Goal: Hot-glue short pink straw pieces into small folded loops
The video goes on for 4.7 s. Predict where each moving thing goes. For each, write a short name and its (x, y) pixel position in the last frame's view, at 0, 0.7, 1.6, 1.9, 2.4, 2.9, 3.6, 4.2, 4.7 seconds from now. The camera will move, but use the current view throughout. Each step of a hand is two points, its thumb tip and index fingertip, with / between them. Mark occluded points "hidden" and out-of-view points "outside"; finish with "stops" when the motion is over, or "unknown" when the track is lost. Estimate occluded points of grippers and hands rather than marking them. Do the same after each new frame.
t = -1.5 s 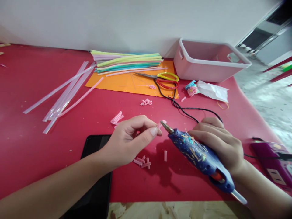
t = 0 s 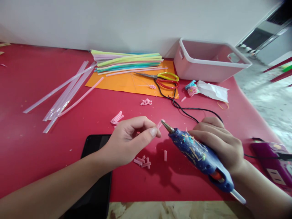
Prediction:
blue hot glue gun: (200, 156) (200, 156) (200, 158) (206, 160) (202, 157) (201, 158) (202, 160) (202, 157) (204, 159)

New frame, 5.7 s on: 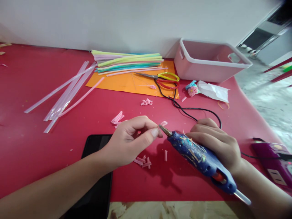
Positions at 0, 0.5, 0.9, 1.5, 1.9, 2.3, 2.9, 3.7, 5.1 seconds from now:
blue hot glue gun: (202, 158) (204, 156) (201, 157) (205, 160) (201, 157) (202, 157) (178, 126) (176, 128) (176, 128)
short pink straw piece: (163, 123) (162, 124) (162, 123) (162, 124) (162, 124) (162, 124) (166, 132) (173, 153) (177, 159)
left hand: (157, 130)/(161, 139) (157, 130)/(158, 139) (157, 129)/(160, 139) (158, 130)/(160, 139) (157, 131)/(160, 138) (157, 130)/(159, 139) (160, 137)/(157, 146) (171, 154)/(166, 164) (171, 161)/(170, 168)
right hand: (191, 148)/(185, 142) (193, 145)/(188, 141) (191, 146)/(186, 141) (192, 148)/(187, 143) (190, 148)/(185, 142) (190, 146)/(186, 142) (188, 134)/(183, 123) (177, 154)/(177, 157) (178, 154)/(181, 160)

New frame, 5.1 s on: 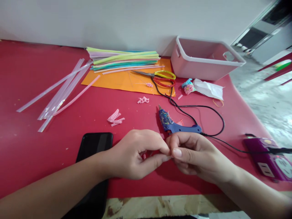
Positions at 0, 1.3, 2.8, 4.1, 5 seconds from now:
short pink straw piece: (171, 155) (184, 131) hidden hidden hidden
short pink straw piece: hidden hidden (164, 157) (163, 131) (162, 130)
left hand: (166, 156)/(165, 163) (163, 149)/(158, 162) (148, 123)/(151, 121) (160, 131)/(156, 140) (159, 134)/(158, 140)
right hand: (172, 150)/(176, 156) (189, 124)/(188, 135) (163, 148)/(164, 155) (167, 129)/(167, 130) (165, 131)/(166, 129)

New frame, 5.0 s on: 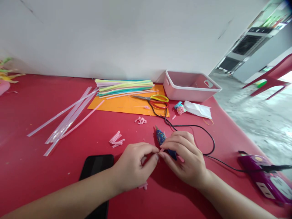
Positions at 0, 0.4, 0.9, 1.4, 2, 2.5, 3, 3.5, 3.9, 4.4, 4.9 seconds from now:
blue hot glue gun: (162, 139) (162, 139) (162, 139) (162, 139) (162, 139) (162, 139) (162, 139) (170, 141) (179, 158) (180, 157) (182, 156)
short pink straw piece: (160, 151) (159, 153) (158, 154) (157, 151) (157, 151) (161, 147) (156, 141) (148, 131) (150, 132) (153, 136) (154, 135)
left hand: (157, 155)/(157, 161) (158, 157)/(155, 167) (157, 159)/(154, 165) (155, 157)/(153, 164) (156, 157)/(153, 165) (159, 150)/(158, 157) (155, 143)/(153, 150) (148, 133)/(147, 141) (148, 134)/(147, 140) (149, 138)/(151, 143) (150, 139)/(149, 145)
right hand: (162, 151)/(163, 150) (162, 152)/(162, 152) (163, 151)/(161, 153) (162, 148)/(161, 151) (161, 148)/(162, 151) (165, 146)/(167, 152) (175, 141)/(172, 138) (181, 146)/(173, 138) (178, 162)/(173, 152) (177, 154)/(174, 149) (179, 154)/(175, 149)

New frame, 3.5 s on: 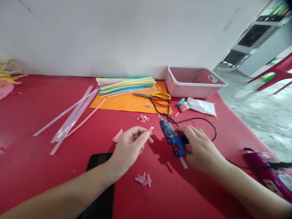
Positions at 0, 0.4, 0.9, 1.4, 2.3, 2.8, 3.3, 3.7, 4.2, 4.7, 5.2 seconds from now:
blue hot glue gun: (173, 139) (184, 157) (185, 156) (187, 155) (188, 157) (187, 156) (188, 156) (189, 157) (192, 159) (190, 158) (188, 158)
short pink straw piece: (151, 130) (153, 130) (156, 134) (157, 134) (156, 134) stops
left hand: (151, 132)/(150, 139) (151, 133)/(150, 138) (152, 136)/(154, 141) (153, 137)/(152, 143) (153, 137)/(153, 142) (154, 138)/(153, 145) (153, 138)/(151, 145) (153, 138)/(150, 145) (153, 139)/(150, 146) (155, 142)/(150, 149) (154, 141)/(150, 148)
right hand: (184, 144)/(177, 136) (182, 160)/(177, 149) (181, 152)/(178, 147) (182, 152)/(179, 147) (184, 152)/(179, 147) (182, 152)/(179, 147) (182, 152)/(178, 147) (184, 153)/(180, 148) (185, 155)/(182, 150) (182, 153)/(181, 149) (182, 153)/(179, 150)

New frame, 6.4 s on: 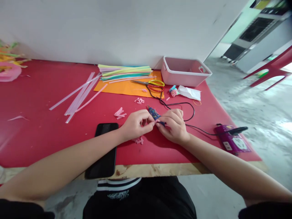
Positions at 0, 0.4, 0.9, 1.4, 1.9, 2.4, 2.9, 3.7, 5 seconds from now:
short pink straw piece: (156, 122) (154, 120) (153, 122) (152, 122) (152, 118) (167, 94) (167, 94) (167, 96) (152, 114)
left hand: (154, 123)/(152, 126) (152, 123)/(150, 126) (151, 124)/(149, 127) (151, 123)/(149, 125) (151, 120)/(150, 122) (149, 119)/(146, 122) (148, 112)/(147, 119) (148, 113)/(145, 119) (150, 118)/(152, 117)
right hand: (157, 123)/(157, 122) (157, 121)/(156, 121) (156, 122)/(157, 121) (156, 122)/(155, 123) (154, 117)/(154, 117) (157, 112)/(156, 115) (172, 98)/(170, 98) (166, 97)/(166, 101) (156, 119)/(156, 120)

